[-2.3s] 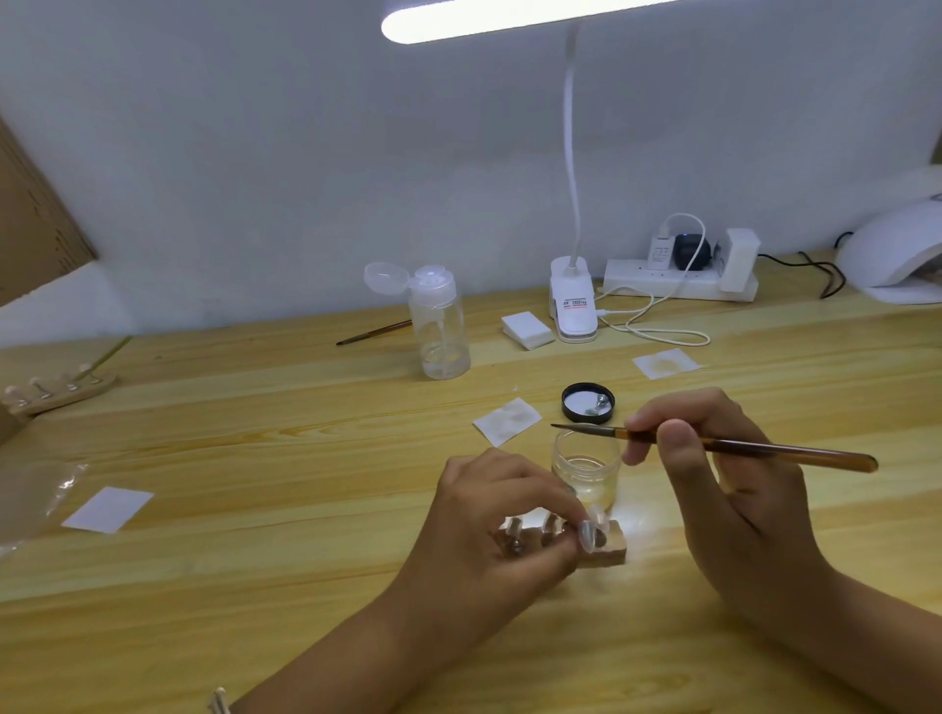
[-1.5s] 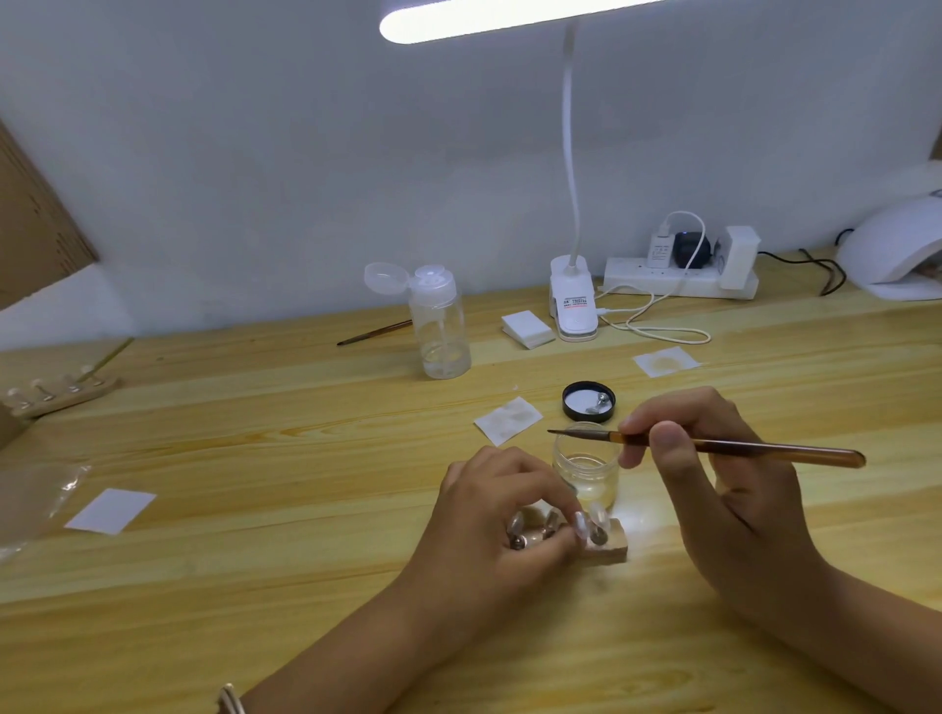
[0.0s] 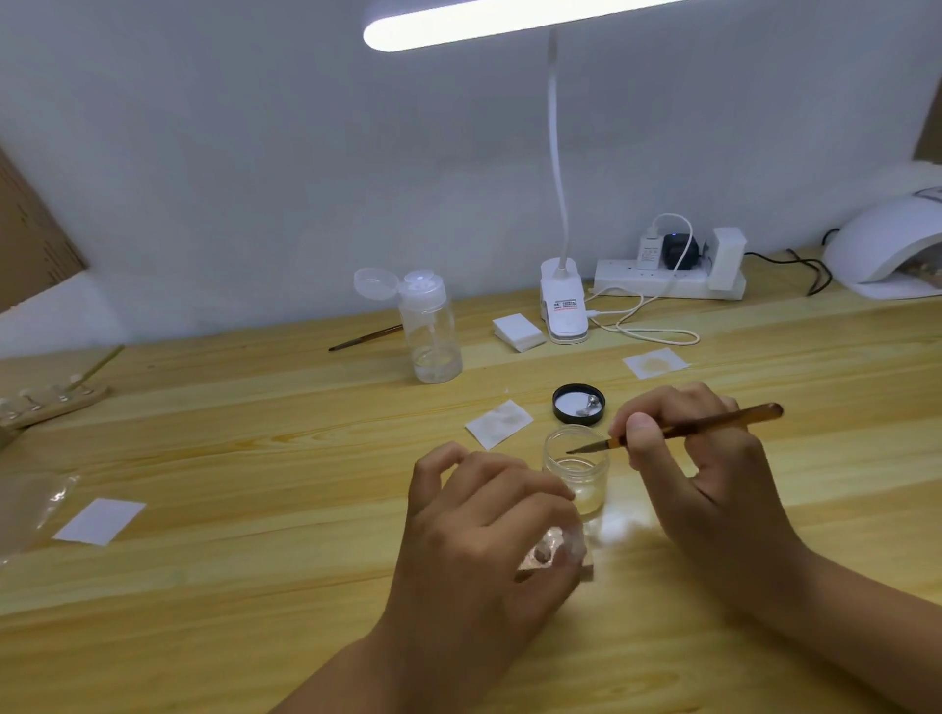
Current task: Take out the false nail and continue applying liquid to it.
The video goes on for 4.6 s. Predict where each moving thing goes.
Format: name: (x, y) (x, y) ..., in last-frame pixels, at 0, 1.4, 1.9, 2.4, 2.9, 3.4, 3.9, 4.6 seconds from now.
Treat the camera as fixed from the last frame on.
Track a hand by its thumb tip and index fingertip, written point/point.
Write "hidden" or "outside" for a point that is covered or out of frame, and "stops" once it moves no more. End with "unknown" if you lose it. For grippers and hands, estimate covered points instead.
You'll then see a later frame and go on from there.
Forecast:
amber-handled nail brush: (676, 430) (716, 439) (720, 450) (667, 486) (663, 487) (671, 493) (667, 492) (689, 498)
clear false nail on metal peg: (567, 539) (500, 453) (508, 459) stops
left hand: (579, 524)/(570, 529) (510, 468)/(512, 465) (519, 475)/(520, 472) stops
right hand: (637, 414)/(613, 437) (675, 419)/(652, 444) (676, 425)/(636, 429) (626, 450)/(578, 454) (619, 453)/(576, 465) (620, 467)/(580, 475) (620, 457)/(578, 457) (631, 472)/(594, 483)

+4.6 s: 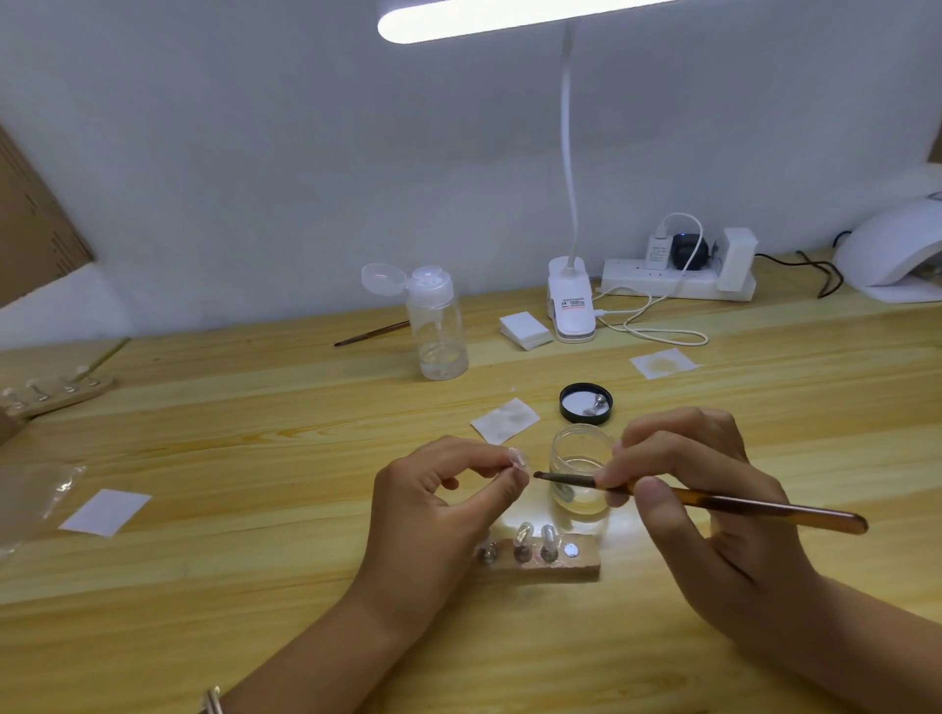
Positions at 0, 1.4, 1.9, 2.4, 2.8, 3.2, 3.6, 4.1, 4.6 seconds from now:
amber-handled nail brush: (701, 499) (704, 486) (691, 491) (677, 497) (688, 493) (696, 483) (689, 483) (685, 487) (685, 500)
clear false nail on metal peg: (517, 459) (506, 438) (510, 440) (513, 442) (511, 438) (511, 441) (520, 448) stops
left hand: (527, 475)/(529, 467) (513, 449)/(518, 438) (497, 443)/(528, 455) (500, 443)/(531, 455) (495, 443)/(528, 452) (505, 441)/(530, 447) (511, 451)/(528, 453) stops
right hand: (642, 472)/(604, 482) (660, 442)/(612, 432) unknown

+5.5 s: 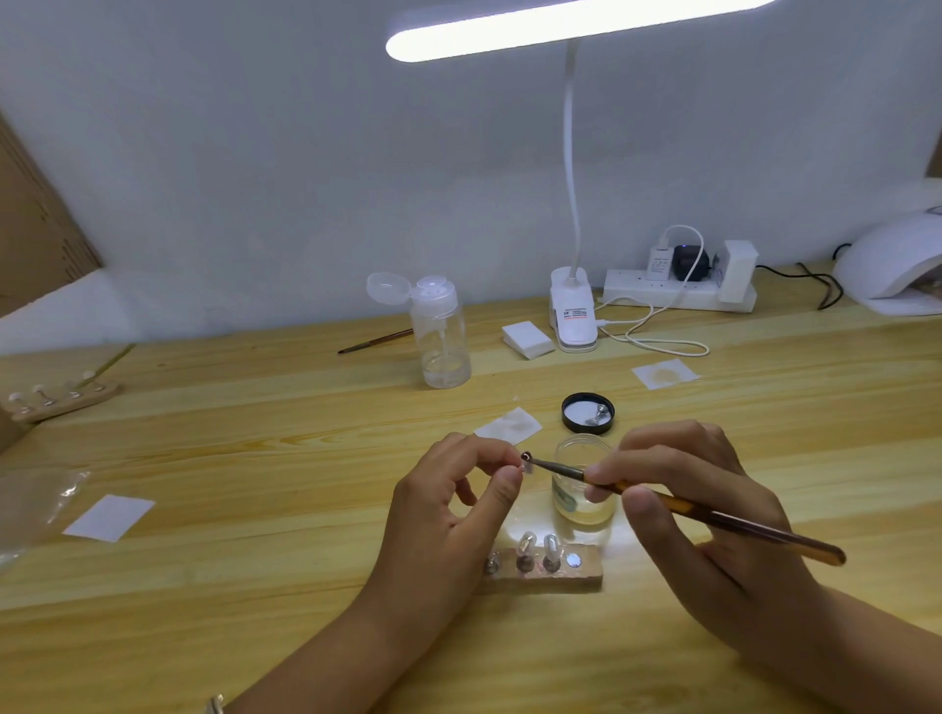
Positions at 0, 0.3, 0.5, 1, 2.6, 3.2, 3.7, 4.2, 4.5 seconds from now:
right hand: (635, 472)/(591, 467) (634, 479)/(593, 480) (633, 479)/(595, 487) (636, 470)/(594, 472) (637, 467)/(600, 466) unknown

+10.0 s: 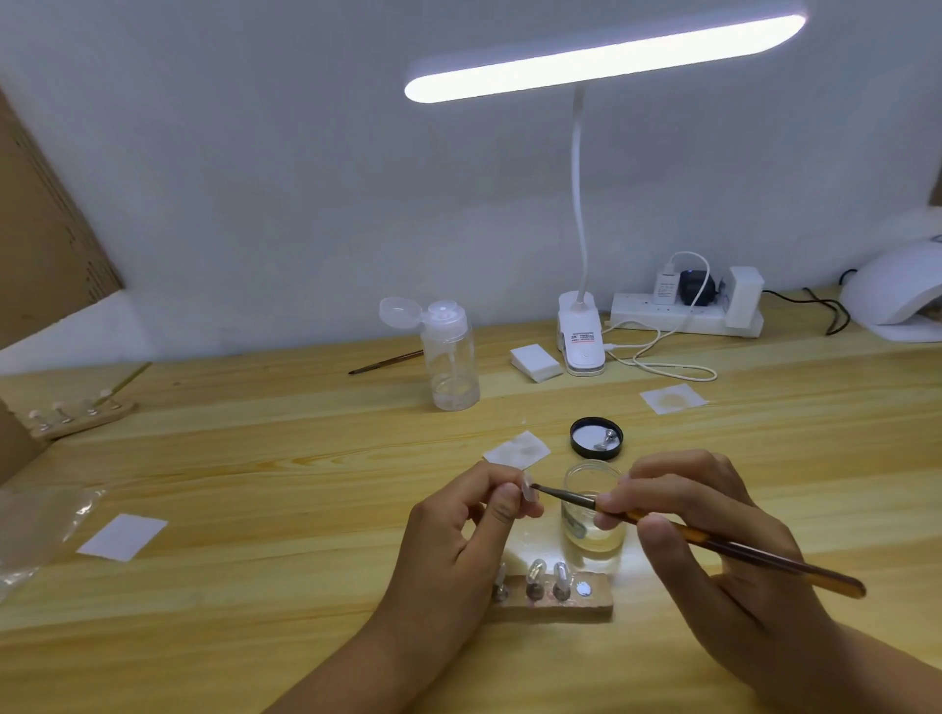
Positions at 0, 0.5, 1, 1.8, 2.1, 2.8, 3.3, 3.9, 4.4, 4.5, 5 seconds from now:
amber-handled nail brush: (698, 537) (712, 523) (653, 491) (643, 499) (641, 504) (646, 507) (655, 510) (660, 511) (651, 504) (655, 498) (702, 477)
clear false nail on metal peg: (527, 487) (528, 487) (555, 502) (565, 515) (565, 521) (567, 520) (568, 521) (569, 524) (558, 518) stops
left hand: (518, 478)/(541, 497) (516, 481)/(540, 499) (549, 508)/(562, 503) (557, 520)/(570, 507) (558, 518)/(573, 530) (556, 519)/(575, 522) (558, 522)/(581, 520) (560, 522)/(580, 519) (556, 515)/(570, 513) (565, 511)/(574, 511) (549, 528)/(543, 525)
right hand: (654, 496)/(605, 503) (673, 482)/(618, 449) (582, 544)/(585, 471) (571, 537)/(579, 483) (572, 539)/(580, 491) (574, 540)/(584, 496) (577, 534)/(597, 496) (574, 540)/(601, 502) (572, 547)/(586, 483) (579, 536)/(593, 473) (680, 453)/(629, 411)

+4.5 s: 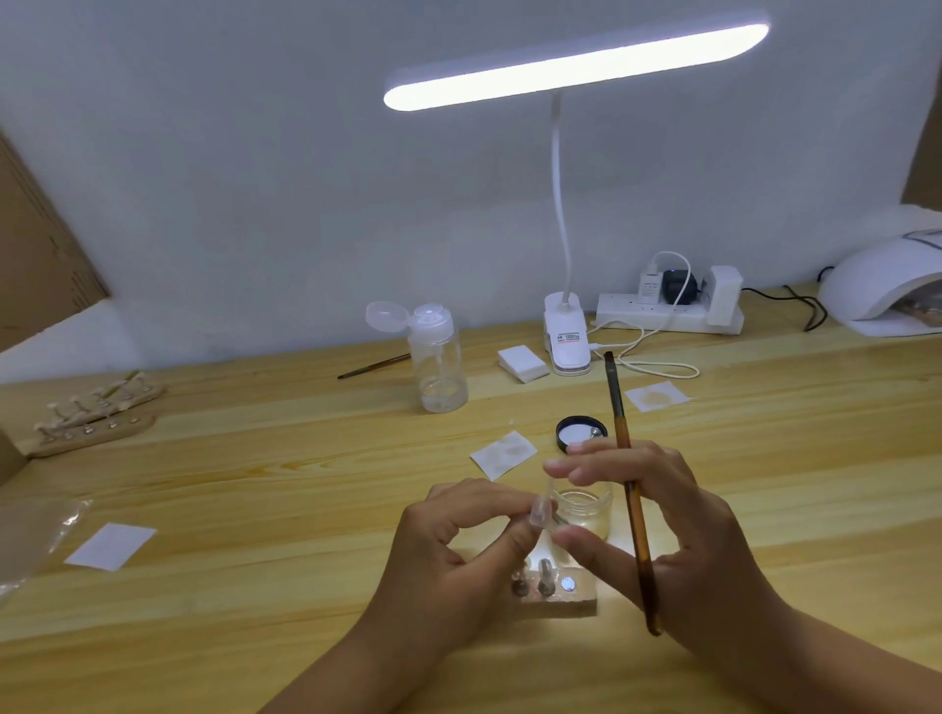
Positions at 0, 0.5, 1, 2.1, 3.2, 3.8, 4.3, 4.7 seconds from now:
amber-handled nail brush: (631, 493) (677, 471) (688, 516) (687, 565) (622, 522) (624, 527) (638, 514) (631, 534)
clear false nail on metal peg: (539, 512) (534, 515) (511, 491) (512, 494) (554, 529) (560, 535) (571, 580) (571, 580)
left hand: (546, 509)/(555, 508) (532, 526)/(526, 522) (521, 499)/(531, 499) (517, 505)/(520, 496) (552, 541)/(537, 519) (566, 555)/(539, 526) (563, 607)/(539, 529) (565, 622)/(535, 553)
right hand: (560, 532)/(572, 471) (655, 449)/(607, 409) (659, 471)/(612, 467) (654, 496)/(599, 529) (553, 544)/(557, 503) (553, 554)/(557, 512) (578, 555)/(578, 517) (570, 581)/(566, 540)

